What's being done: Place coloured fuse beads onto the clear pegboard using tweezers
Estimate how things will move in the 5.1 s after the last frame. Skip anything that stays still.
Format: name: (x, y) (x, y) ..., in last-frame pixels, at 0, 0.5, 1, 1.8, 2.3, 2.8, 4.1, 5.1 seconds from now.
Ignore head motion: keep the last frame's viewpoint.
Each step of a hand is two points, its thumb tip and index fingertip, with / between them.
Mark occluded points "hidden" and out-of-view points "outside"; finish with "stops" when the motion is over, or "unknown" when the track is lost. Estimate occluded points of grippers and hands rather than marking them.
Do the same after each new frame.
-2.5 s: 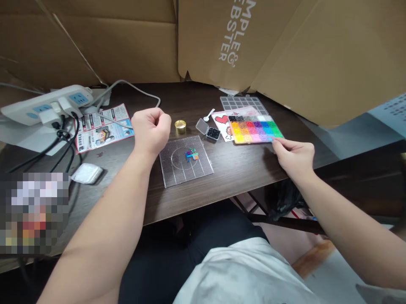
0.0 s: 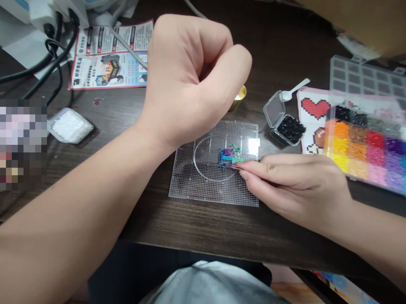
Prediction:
pink tweezers: (237, 167) (267, 146) (362, 148) outside (240, 161) hidden (233, 163) (234, 162)
left hand: (230, 66)/(214, 104) (219, 75)/(207, 98) (222, 84)/(210, 102) (219, 70)/(201, 93) (224, 63)/(202, 90) unknown
right hand: (242, 171)/(245, 189) (280, 157)/(259, 163) unknown

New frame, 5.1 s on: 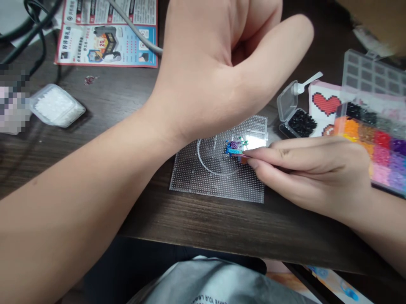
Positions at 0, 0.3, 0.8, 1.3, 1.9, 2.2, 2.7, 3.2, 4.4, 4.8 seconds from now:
pink tweezers: (242, 155) (276, 151) outside outside (384, 163) (246, 159) (245, 153) (240, 154) (242, 155) (243, 153)
left hand: outside/(249, 91) (249, 47)/(221, 81) (241, 54)/(216, 76) (234, 59)/(222, 80) (237, 58)/(223, 82) (226, 50)/(222, 77) (247, 47)/(230, 85) unknown
right hand: (251, 158)/(242, 175) (285, 156)/(265, 164) outside outside (382, 171)/(379, 161) (254, 165)/(238, 174) (250, 157)/(240, 164) (247, 158)/(237, 163) (247, 158)/(239, 170) (247, 158)/(239, 167)

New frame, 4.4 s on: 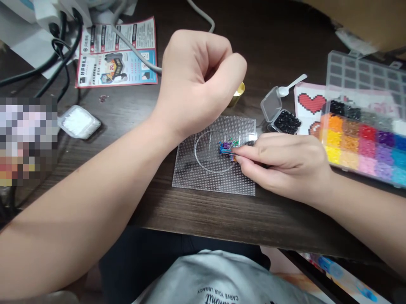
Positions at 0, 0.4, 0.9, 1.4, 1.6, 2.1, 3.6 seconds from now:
pink tweezers: (233, 154) (234, 152) (258, 135) outside outside outside (235, 148)
left hand: (225, 65)/(218, 98) (230, 64)/(215, 98) (232, 70)/(207, 94) (225, 76)/(209, 96) (223, 73)/(204, 91) (228, 73)/(207, 94) (222, 74)/(222, 94)
right hand: (238, 156)/(231, 167) (238, 156)/(230, 164) (266, 140)/(248, 141) outside outside outside (238, 153)/(227, 157)

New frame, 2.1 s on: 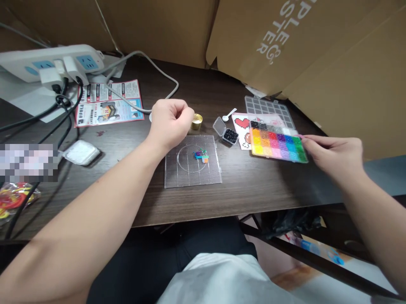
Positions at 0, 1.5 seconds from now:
pink tweezers: (301, 137) (204, 155)
left hand: (191, 114)/(181, 126) (189, 113)/(190, 125)
right hand: (300, 149)/(301, 139) (207, 158)/(201, 162)

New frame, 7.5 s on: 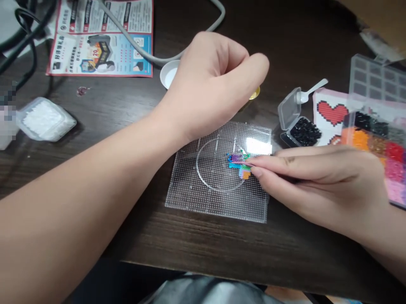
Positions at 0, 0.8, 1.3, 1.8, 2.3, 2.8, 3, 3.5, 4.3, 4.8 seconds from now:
pink tweezers: (247, 164) (244, 163) (247, 162) (276, 156) outside outside outside (271, 168) (246, 157) (244, 158)
left hand: (251, 70)/(242, 106) (241, 82)/(243, 108) (247, 75)/(241, 105) (249, 72)/(236, 98) (237, 83)/(230, 100) (239, 86)/(235, 104) (241, 86)/(233, 102) (240, 84)/(230, 103) (248, 85)/(235, 108) (249, 87)/(233, 106)
right hand: (257, 165)/(244, 180) (248, 166)/(232, 176) (250, 166)/(234, 175) (280, 162)/(271, 158) outside outside outside (279, 175)/(260, 172) (247, 163)/(233, 167) (246, 163)/(232, 173)

